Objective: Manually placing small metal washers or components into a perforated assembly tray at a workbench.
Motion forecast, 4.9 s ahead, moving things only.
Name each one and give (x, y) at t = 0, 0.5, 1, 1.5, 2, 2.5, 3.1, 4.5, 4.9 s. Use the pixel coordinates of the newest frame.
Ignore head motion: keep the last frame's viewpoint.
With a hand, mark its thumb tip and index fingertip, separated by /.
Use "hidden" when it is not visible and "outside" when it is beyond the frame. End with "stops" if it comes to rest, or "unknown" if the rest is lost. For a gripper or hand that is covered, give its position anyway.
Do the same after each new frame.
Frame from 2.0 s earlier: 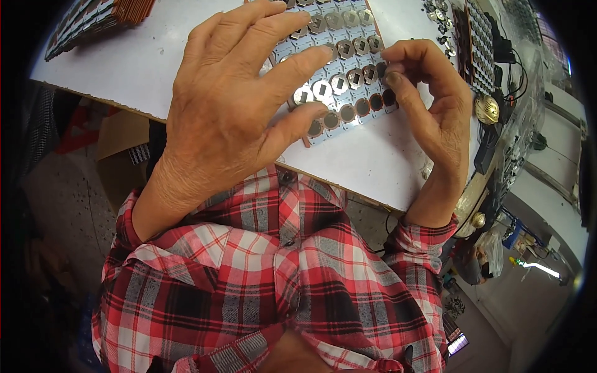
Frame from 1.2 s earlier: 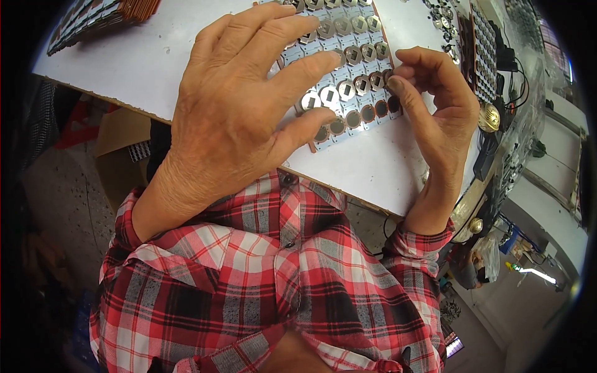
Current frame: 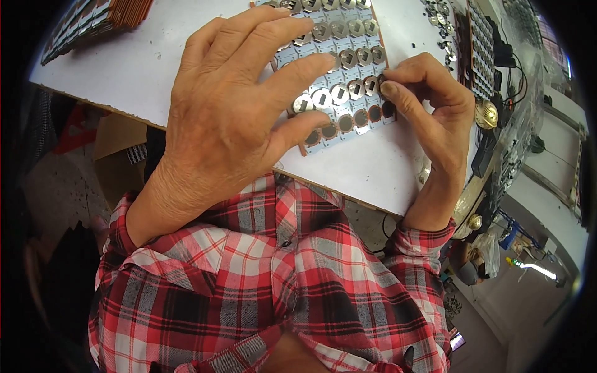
light blue circuit board panel: (328, 58) (312, 38) (303, 37) (315, 37) stops
small silver metal clip: (383, 82) (374, 42) stops
small silver metal clip: hidden hidden (428, 69) (332, 97) (320, 109) (319, 107) (314, 109) stops
small silver metal clip: hidden hidden hidden hidden hidden hidden (419, 71) (328, 101) (328, 99)
left hand: (306, 122)/(341, 72) (292, 94)/(315, 38) (305, 81)/(304, 16) (295, 72)/(308, 4) (295, 77)/(306, 10) (298, 77)/(314, 8) (299, 100)/(318, 20) (302, 84)/(327, 10) (303, 93)/(326, 15)
right hand: (386, 85)/(389, 78) (433, 70)/(432, 64) (427, 76)/(427, 76) (347, 97)/(339, 89) (341, 103)/(343, 89) (341, 105)/(334, 91) (425, 76)/(418, 57) (344, 98)/(345, 89) (424, 57)/(425, 45)

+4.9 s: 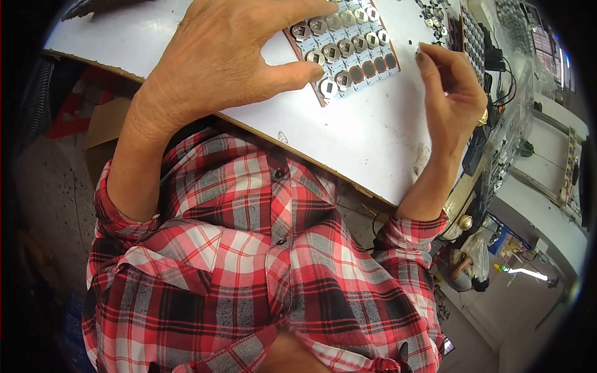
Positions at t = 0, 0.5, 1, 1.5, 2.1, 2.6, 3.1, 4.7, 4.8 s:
small silver metal clip: (419, 50) (411, 60) (356, 72) (354, 74) stops
left hand: (319, 73)/(350, 6) (313, 63)/(330, 2) (310, 63)/outside (312, 62)/(325, 2) (319, 73)/(353, 24) (319, 72)/(349, 23) (289, 60)/(334, 19) (292, 51)/(338, 10) (295, 53)/(339, 8)
right hand: (422, 56)/(423, 45) (428, 57)/(415, 49) (365, 68)/(364, 58) (367, 76)/(363, 60) (361, 77)/(359, 66) (431, 67)/(428, 61) (418, 31)/(416, 16) (415, 62)/(409, 49) (414, 61)/(408, 48)

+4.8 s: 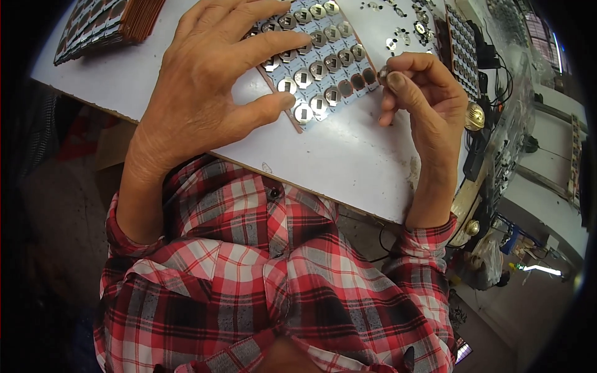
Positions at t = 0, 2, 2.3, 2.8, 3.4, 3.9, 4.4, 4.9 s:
small silver metal clip: (383, 76) (347, 100) (342, 99) (342, 99) hidden hidden hidden hidden
small silver metal clip: hidden hidden hidden (393, 112) (384, 116) (349, 77) (349, 82) (349, 87)
small silver metal clip: hidden hidden hidden (395, 99) (388, 101) (395, 111) (374, 82) (387, 81)
left hand: (270, 83)/(306, 31) (325, 98)/(337, 71) (327, 99)/(339, 70) (320, 112)/(331, 81) (343, 132)/(353, 99) (332, 98)/(331, 98) (316, 132)/(345, 120) (316, 124)/(348, 111)
right hand: (394, 73)/(388, 59) (362, 98)/(357, 84) (357, 101)/(352, 88) (402, 101)/(400, 90) (399, 95)/(386, 75) (407, 105)/(411, 83) (385, 81)/(381, 62) (389, 86)/(385, 70)

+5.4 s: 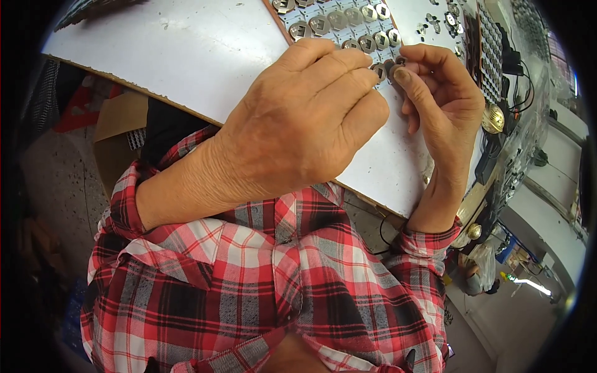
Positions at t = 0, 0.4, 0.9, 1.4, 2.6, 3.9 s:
left hand: (357, 118)/(362, 100) (356, 111)/(361, 97) (356, 108)/(364, 92) (345, 95)/(367, 84) (344, 100)/(375, 78) (335, 89)/(386, 73)
right hand: (400, 71)/(399, 53) (397, 74)/(393, 57) (394, 72)/(392, 59) (401, 72)/(400, 60) (412, 78)/(410, 62) (408, 71)/(406, 60)

